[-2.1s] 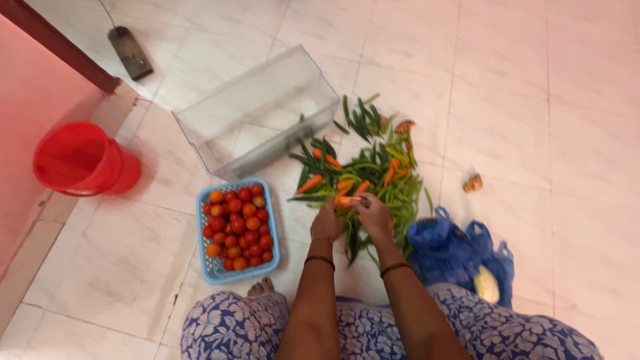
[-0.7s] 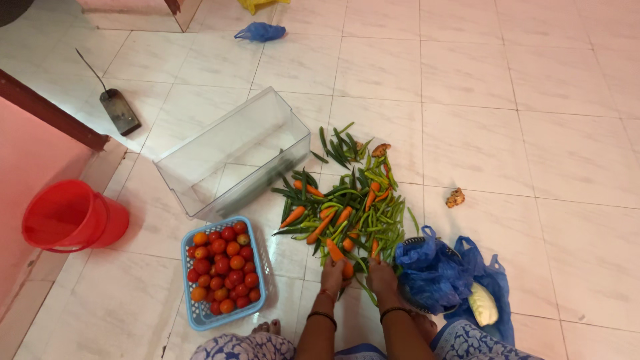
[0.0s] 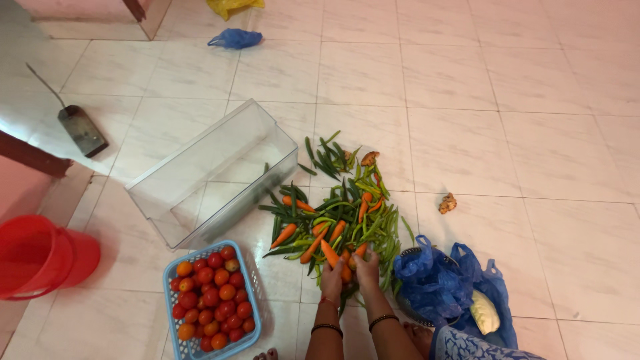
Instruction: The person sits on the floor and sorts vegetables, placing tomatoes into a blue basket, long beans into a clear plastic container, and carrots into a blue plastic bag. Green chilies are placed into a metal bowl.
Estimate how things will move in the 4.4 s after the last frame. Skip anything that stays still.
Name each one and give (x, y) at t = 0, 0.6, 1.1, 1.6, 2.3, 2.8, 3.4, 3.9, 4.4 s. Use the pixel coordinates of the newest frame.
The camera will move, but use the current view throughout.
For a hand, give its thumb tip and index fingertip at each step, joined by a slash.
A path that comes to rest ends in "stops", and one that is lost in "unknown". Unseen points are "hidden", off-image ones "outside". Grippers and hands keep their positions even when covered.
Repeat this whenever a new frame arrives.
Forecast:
blue plastic bag: (432, 284) (432, 284) (432, 284) (432, 284) (427, 274) (400, 204) (377, 193) (357, 202) (357, 202)
small crumpled blue plastic bag: hidden hidden hidden hidden hidden (435, 207) (309, 180) stops
thick orange carrot: (334, 259) (329, 240) (337, 235) (335, 243) (333, 251) (333, 241) (332, 230) (340, 221) (379, 219)
orange carrot: (359, 253) (355, 228) (350, 228) (341, 233) (341, 248) (343, 234) (343, 225) (350, 214) (369, 218)
left hand: (340, 258)/(339, 255) (332, 238)/(335, 233) (344, 236)/(345, 232) (333, 241)/(343, 235) (331, 249)/(336, 245) (330, 238)/(339, 229) (328, 228)/(343, 219) (329, 219)/(345, 208) (335, 217)/(350, 211)
right hand: (352, 251)/(368, 249) (355, 245)/(352, 239) (364, 249)/(362, 239) (354, 247)/(350, 235) (410, 263)/(450, 261) (413, 214)/(412, 211) (410, 215)/(404, 212) (367, 218)/(363, 214) (368, 226)/(367, 215)

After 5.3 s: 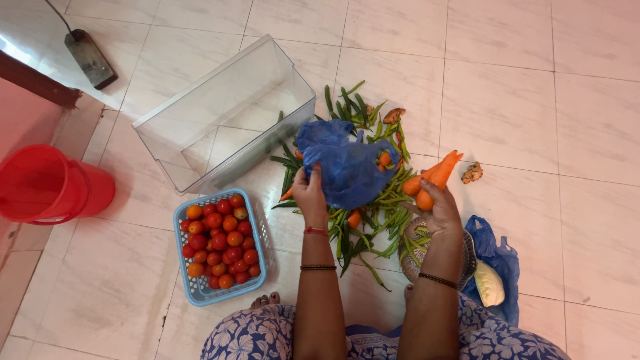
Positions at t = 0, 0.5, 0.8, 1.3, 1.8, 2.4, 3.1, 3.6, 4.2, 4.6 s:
blue plastic bag: (352, 172) (364, 174) (347, 179) (342, 193) (338, 204) (315, 200) (296, 191) (236, 178) (187, 151) (209, 143)
thick orange carrot: (436, 183) (407, 184) (391, 183) (373, 181) (357, 211) (350, 207) hidden hidden hidden hidden
orange carrot: (424, 178) (392, 176) (380, 185) (366, 174) (347, 194) (338, 205) hidden hidden hidden hidden
long orange carrot: (320, 207) (320, 207) (320, 207) (320, 207) (320, 207) (320, 207) (320, 207) (320, 207) (317, 212) (336, 219)
left hand: (314, 164)/(320, 167) (342, 169)/(348, 166) (308, 169)/(306, 154) (313, 183)/(307, 183) (321, 182)/(324, 180) (286, 175)/(292, 169) (264, 182)/(274, 175) (247, 169)/(246, 147) (212, 171)/(215, 144) (218, 172)/(221, 146)
right hand: (424, 181)/(424, 174) (396, 195)/(387, 168) (376, 194)/(376, 181) (364, 201)/(371, 172) (345, 211)/(346, 199) (339, 193)/(338, 188) (311, 175)/(326, 176) (338, 158)/(330, 152) (326, 223)/(321, 205) (346, 220)/(342, 210)

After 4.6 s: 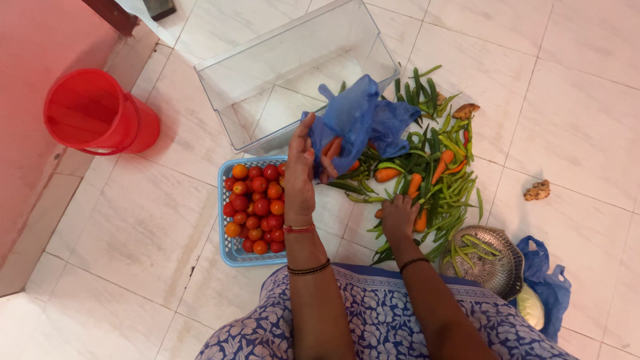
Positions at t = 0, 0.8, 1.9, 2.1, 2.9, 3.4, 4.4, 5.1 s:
blue plastic bag: (343, 125) (332, 129) (319, 151) (324, 157) (308, 143) (310, 140) (313, 142) (324, 145)
orange carrot: (351, 166) (337, 180) (349, 153) (334, 171) hidden hidden hidden hidden
left hand: (307, 149)/(309, 118) (299, 144)/(303, 123) (298, 160)/(280, 124) (305, 164)/(291, 126) (292, 155)/(272, 122) (282, 143)/(271, 127) (278, 136)/(285, 126) (282, 136)/(294, 126)
right hand: (391, 214)/(389, 202) (350, 182)/(348, 175) (338, 158)/(343, 146) (338, 179)/(339, 166) (358, 148)/(357, 141) (360, 144)/(349, 134) (371, 140)/(378, 123) (346, 166)/(341, 157)

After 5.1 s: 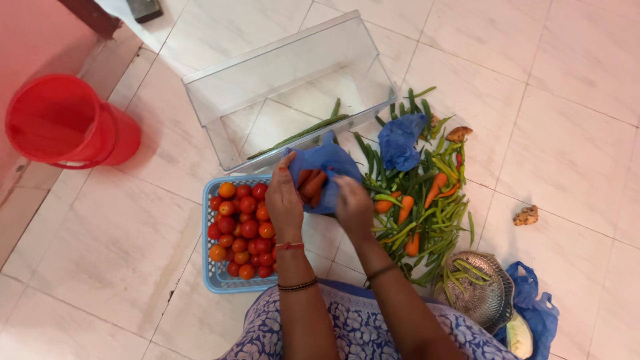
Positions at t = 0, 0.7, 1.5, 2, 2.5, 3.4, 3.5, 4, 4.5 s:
orange carrot: (405, 209) (407, 201) (305, 179) hidden hidden hidden hidden hidden hidden
short orange carrot: (386, 203) (386, 203) (386, 203) (383, 201) (385, 196) (305, 183) (306, 180) hidden hidden
left hand: (281, 165)/(292, 153) (285, 167)/(304, 157) (267, 171)/(290, 153) (280, 169)/(294, 153) (273, 169)/(289, 152) (275, 169)/(291, 153) (277, 168)/(291, 153) (284, 165)/(297, 153) (282, 167)/(295, 154)
right hand: (343, 189)/(338, 180) (403, 205)/(419, 196) (307, 178)/(301, 163) (381, 203)/(381, 193) (384, 202)/(391, 189) (310, 177)/(302, 165) (312, 180)/(303, 168) (417, 192)/(422, 184) (428, 195)/(434, 191)

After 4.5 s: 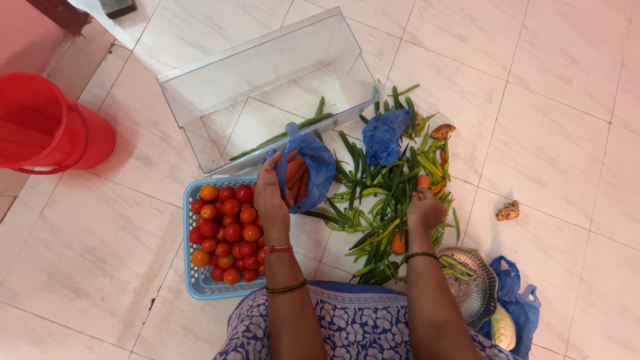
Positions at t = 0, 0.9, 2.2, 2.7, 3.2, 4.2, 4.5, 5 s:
blue plastic bag: (305, 169) (301, 169) (325, 173) (321, 189) (310, 203) (312, 195) (314, 199) (336, 229)
tapered orange carrot: (423, 185) (290, 180) (325, 182) (327, 196) hidden hidden hidden hidden
left hand: (266, 170)/(280, 156) (246, 175)/(267, 158) (286, 173)/(288, 157) (294, 194)/(296, 177) (284, 220)/(292, 198) (248, 226)/(273, 193) (258, 222)/(276, 191) (309, 227)/(317, 199)
right hand: (414, 194)/(420, 189) (298, 181)/(302, 161) (393, 244)/(402, 240) (392, 242)/(399, 252) (394, 233)/(380, 239) (342, 188)/(363, 162) (346, 178)/(380, 151) (346, 230)/(381, 207)

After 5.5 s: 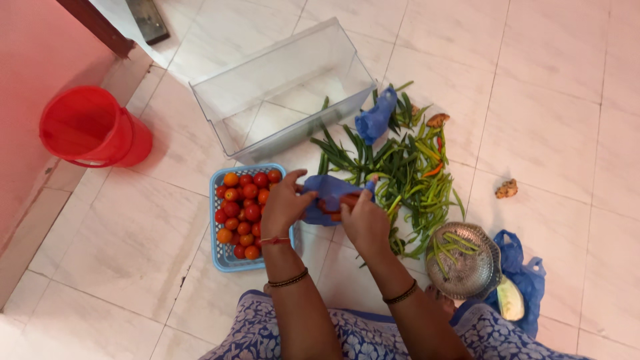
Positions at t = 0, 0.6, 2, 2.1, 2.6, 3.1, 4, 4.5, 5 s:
blue plastic bag: (332, 198) (312, 213) (341, 177) (344, 175) (341, 173) (337, 166) (331, 164) (328, 169) (333, 186)
small crumpled blue plastic bag: (376, 116) (376, 116) (376, 116) (376, 116) (376, 116) (376, 116) (423, 145) (416, 142) (378, 158)
left hand: (315, 193)/(307, 172) (302, 181)/(296, 165) (318, 175)/(307, 144) (317, 174)/(307, 144) (311, 169)/(305, 144) (310, 163)/(305, 140) (305, 158)/(302, 139) (308, 160)/(304, 142) (317, 171)/(302, 152)
right hand: (343, 208)/(379, 181) (301, 242)/(331, 208) (426, 191)/(455, 184) (415, 185)/(446, 177) (393, 212)/(408, 188) (404, 184)/(423, 175) (434, 179)/(439, 176) (403, 169)/(421, 164) (365, 183)/(368, 177)

